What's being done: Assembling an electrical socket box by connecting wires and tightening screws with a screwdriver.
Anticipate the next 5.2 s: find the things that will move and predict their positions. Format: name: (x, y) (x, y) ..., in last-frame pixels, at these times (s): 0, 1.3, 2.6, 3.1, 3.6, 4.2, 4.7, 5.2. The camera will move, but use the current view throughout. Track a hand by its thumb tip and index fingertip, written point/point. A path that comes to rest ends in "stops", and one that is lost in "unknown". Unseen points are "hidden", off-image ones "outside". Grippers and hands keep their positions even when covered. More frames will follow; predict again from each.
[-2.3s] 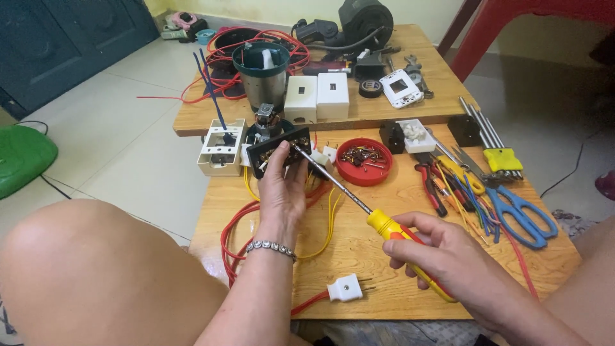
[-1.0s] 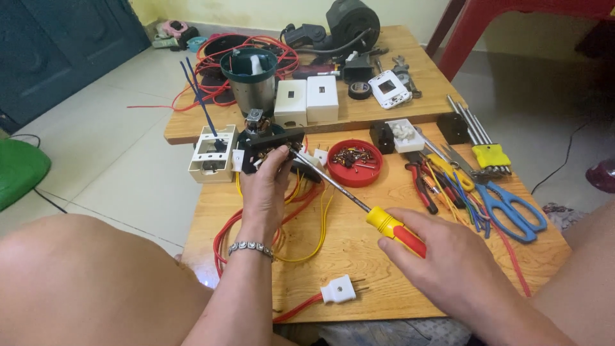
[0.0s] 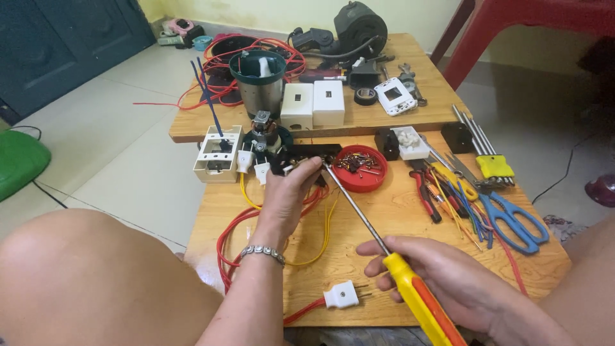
black electrical socket panel: (307, 158) (333, 166) (350, 179) (346, 171) (356, 172) (360, 176) (341, 164) (288, 153)
yellow and red screwdriver: (396, 263) (406, 282) (422, 294) (426, 290) (430, 290) (428, 291) (404, 280) (364, 253)
left hand: (315, 163)/(313, 155) (343, 174)/(340, 164) (363, 187)/(365, 173) (350, 181)/(351, 165) (360, 187)/(356, 166) (370, 193)/(364, 174) (361, 177)/(352, 166) (306, 160)/(300, 155)
right hand: (393, 240)/(362, 254) (394, 245)/(381, 253) (398, 246)/(395, 252) (400, 241)/(385, 249) (405, 234)/(388, 242) (402, 233)/(387, 244) (390, 236)/(369, 227) (378, 294)/(356, 245)

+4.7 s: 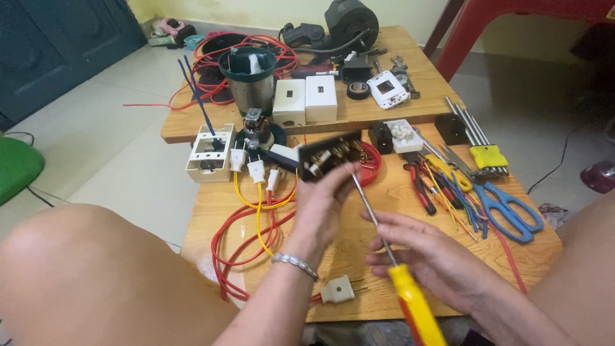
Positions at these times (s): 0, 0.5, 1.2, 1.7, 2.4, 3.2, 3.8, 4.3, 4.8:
black electrical socket panel: (332, 156) (278, 147) (274, 150) (279, 151) (284, 149) (319, 158) (324, 158) (327, 158) (337, 167)
yellow and red screwdriver: (397, 269) (357, 243) (361, 229) (366, 227) (374, 234) (395, 265) (392, 268) (391, 272) (398, 279)
left hand: (351, 169)/(343, 157) (296, 154)/(291, 149) (282, 152)/(278, 146) (285, 154)/(282, 148) (291, 150)/(291, 147) (322, 165)/(322, 158) (325, 164)/(326, 158) (329, 165)/(329, 158) (340, 174)/(340, 165)
right hand: (382, 226)/(362, 218) (371, 284)/(349, 237) (387, 235)/(349, 240) (394, 232)/(357, 239) (390, 228)/(368, 253) (383, 226)/(356, 256) (386, 233)/(356, 249) (380, 232)/(354, 243) (379, 237)/(368, 245)

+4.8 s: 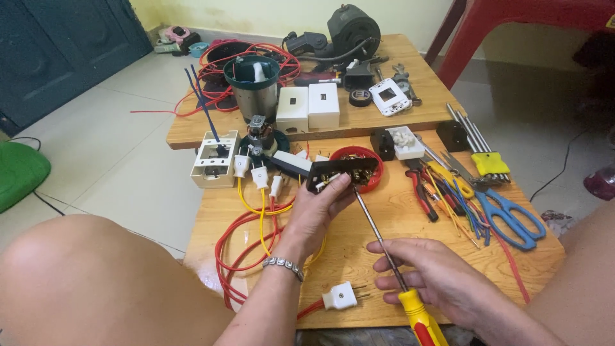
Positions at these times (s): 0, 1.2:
right hand: (384, 244)/(373, 252) (381, 257)/(381, 257)

